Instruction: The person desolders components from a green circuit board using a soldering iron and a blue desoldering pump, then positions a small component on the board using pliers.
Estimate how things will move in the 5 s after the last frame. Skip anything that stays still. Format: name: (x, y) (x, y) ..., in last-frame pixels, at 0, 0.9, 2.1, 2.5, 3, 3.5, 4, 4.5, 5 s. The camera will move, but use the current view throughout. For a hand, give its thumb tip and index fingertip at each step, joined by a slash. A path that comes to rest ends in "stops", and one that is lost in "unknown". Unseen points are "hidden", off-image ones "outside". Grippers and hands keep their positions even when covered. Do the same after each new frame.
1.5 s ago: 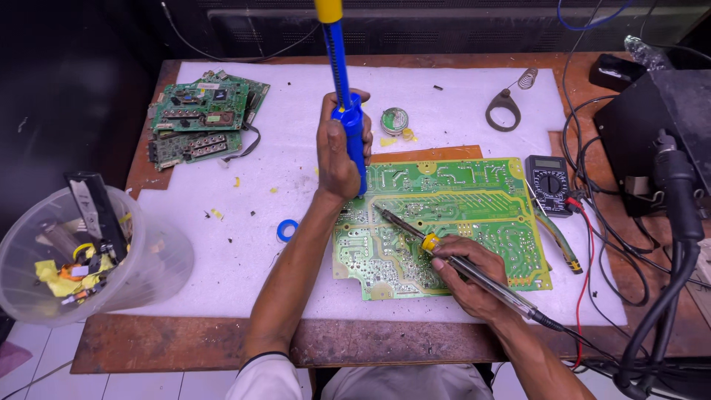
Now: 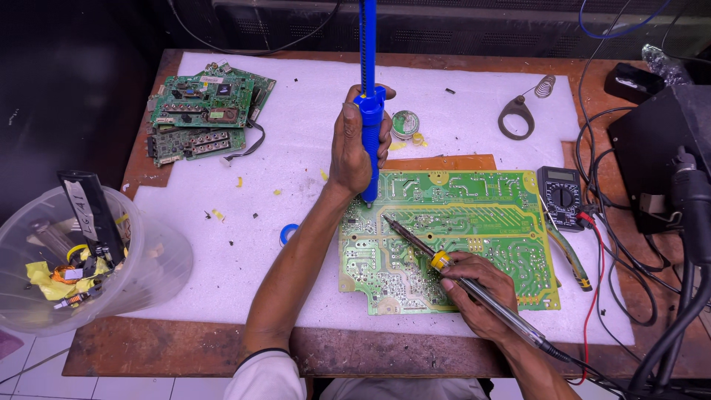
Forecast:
soldering iron with yellow collar: (464, 280) (462, 279) (500, 287) (563, 248) (550, 270) (587, 235) (481, 279) (479, 279) (475, 280)
blue desoldering pump: (370, 106) (368, 107) (399, 160) (399, 192) (448, 292) (460, 268) (390, 120) (381, 106) (372, 109)
left hand: (349, 107)/(392, 97) (349, 112)/(389, 101) (382, 177)/(419, 161) (417, 224)/(408, 179) (438, 270)/(445, 273) (454, 253)/(460, 259) (366, 130)/(402, 106) (357, 111)/(397, 101) (346, 115)/(388, 102)
right hand: (445, 280)/(445, 273) (444, 279)/(442, 274) (481, 293)/(485, 286) (552, 256)/(558, 235) (551, 273)/(535, 265) (582, 253)/(584, 223) (458, 274)/(462, 270) (458, 276)/(459, 269) (456, 279)/(457, 274)

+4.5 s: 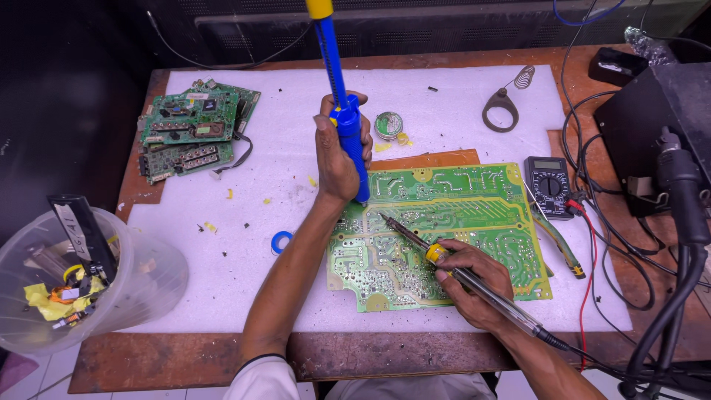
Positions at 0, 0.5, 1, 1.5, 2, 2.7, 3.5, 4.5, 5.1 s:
soldering iron with yellow collar: (461, 274) (457, 275) (456, 275) (457, 274) (458, 270) (457, 271) (485, 272) (448, 289) (460, 280)
blue desoldering pump: (344, 111) (333, 114) (334, 116) (336, 117) (338, 121) (353, 129) (252, 133) (309, 181) (309, 181)
left hand: (319, 118)/(362, 105) (310, 123)/(355, 107) (309, 125)/(355, 109) (310, 128)/(354, 109) (309, 126)/(354, 110) (324, 134)/(369, 114) (256, 129)/(261, 125) (351, 217)/(353, 196) (369, 202)/(364, 179)
right hand: (440, 273)/(441, 265) (438, 275)/(439, 271) (437, 274)/(435, 271) (437, 273)/(436, 271) (439, 269)/(439, 266) (438, 269)/(438, 267) (466, 270)/(472, 264) (417, 319)/(434, 297) (435, 310)/(449, 285)

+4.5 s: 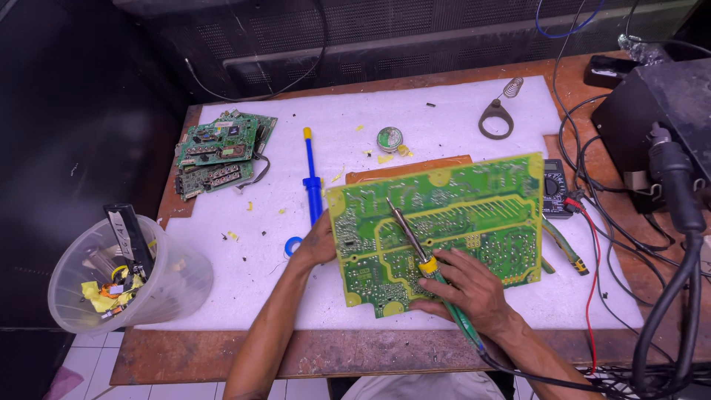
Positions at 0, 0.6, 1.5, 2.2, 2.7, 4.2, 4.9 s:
soldering iron with yellow collar: (437, 278) (449, 270) (518, 226) (499, 239) (493, 233) (531, 127) (527, 142)
large green circuit board: (438, 231) (441, 230) (443, 206) (444, 209) (442, 212) (349, 132) (331, 142)
left hand: (352, 219)/(355, 201) (369, 206)/(364, 186) (401, 184)/(391, 161) (374, 186)/(375, 174) (336, 210)/(358, 202) (298, 169)/(307, 166) (280, 177)/(288, 172)
right hand: (411, 307)/(422, 283) (428, 300)/(436, 274) (478, 263)/(510, 232) (460, 268)/(490, 243) (457, 266)/(479, 236) (519, 106)/(531, 96) (471, 132)/(487, 128)

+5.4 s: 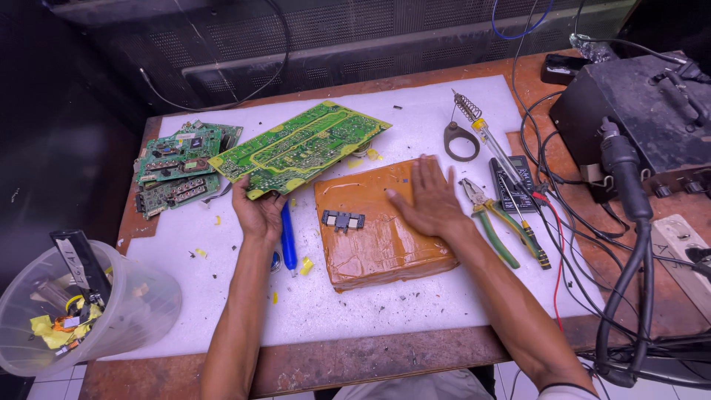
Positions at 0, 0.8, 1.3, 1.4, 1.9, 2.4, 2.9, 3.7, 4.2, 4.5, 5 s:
small black and silver component: (343, 220) (343, 220) (327, 236) (335, 234) (352, 227) (349, 229) (351, 229) (349, 231) (342, 234) (352, 235) (344, 236)
left hand: (244, 172)/(261, 172) (352, 250)/(344, 212) (334, 240)/(332, 220) (341, 243)/(338, 222) (355, 236)/(357, 216) (354, 237)/(354, 219) (356, 235)/(357, 218) (351, 237)/(352, 220) (334, 246)/(340, 227) (350, 243)/(347, 225) (343, 244)/(344, 225)
right hand: (386, 188)/(412, 166) (384, 219)/(386, 193) (390, 324)/(426, 284) (361, 339)/(390, 290) (346, 333)/(349, 306) (404, 320)/(394, 312) (360, 347)/(371, 300) (390, 320)/(378, 322) (260, 299)/(273, 297) (58, 288)/(37, 284) (357, 364)/(342, 343)

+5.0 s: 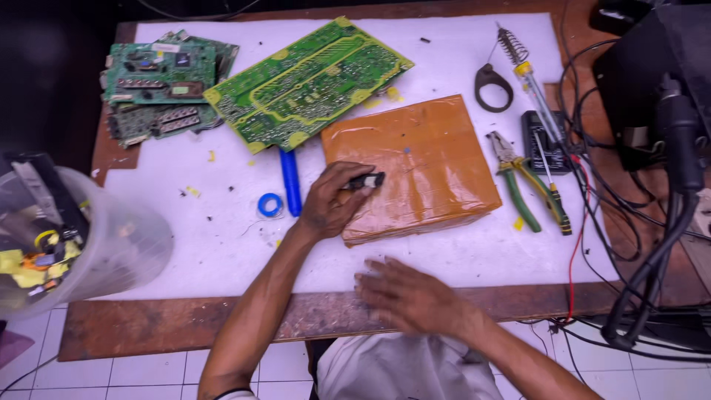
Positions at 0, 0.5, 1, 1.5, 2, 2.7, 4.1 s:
small black and silver component: (364, 181) (369, 180) (364, 178) (364, 179) (361, 184) (369, 181) (453, 115)
left hand: (368, 190)/(370, 169) (372, 188)/(374, 169) (376, 192)/(367, 158) (374, 189)/(367, 154) (373, 192)/(369, 164) (355, 201)/(347, 184) (313, 138)/(325, 105)
right hand: (374, 316)/(360, 295) (414, 298)/(417, 254) (437, 297)/(425, 289) (428, 187)/(425, 178) (383, 173)/(387, 164) (142, 194)/(101, 172) (478, 105)/(473, 98)

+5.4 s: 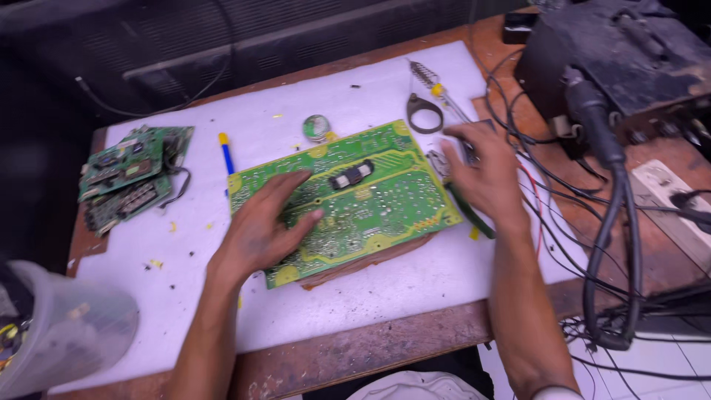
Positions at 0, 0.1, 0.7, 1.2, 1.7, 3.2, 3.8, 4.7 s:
large green circuit board: (342, 201) (340, 202) (315, 202) stops
small black and silver component: (352, 176) (352, 176) (334, 183) (328, 184) (314, 176) (282, 179) (298, 177) (298, 178)
green and yellow pliers: (455, 187) (455, 187) (461, 185) (373, 140) (359, 146) (345, 156) (351, 149) (359, 156)
left hand: (316, 214)/(310, 174) (332, 212)/(321, 161) (330, 201)/(331, 171) (325, 199)/(322, 165) (305, 189)/(313, 168) (288, 193)/(274, 180) (296, 188)/(275, 172) (312, 206)/(281, 167)
right hand: (439, 144)/(442, 129) (463, 171)/(463, 160) (469, 204)/(473, 198) (369, 168)/(375, 150) (376, 166)/(379, 149) (358, 183)/(361, 159) (356, 188)/(360, 137) (373, 186)/(359, 157)

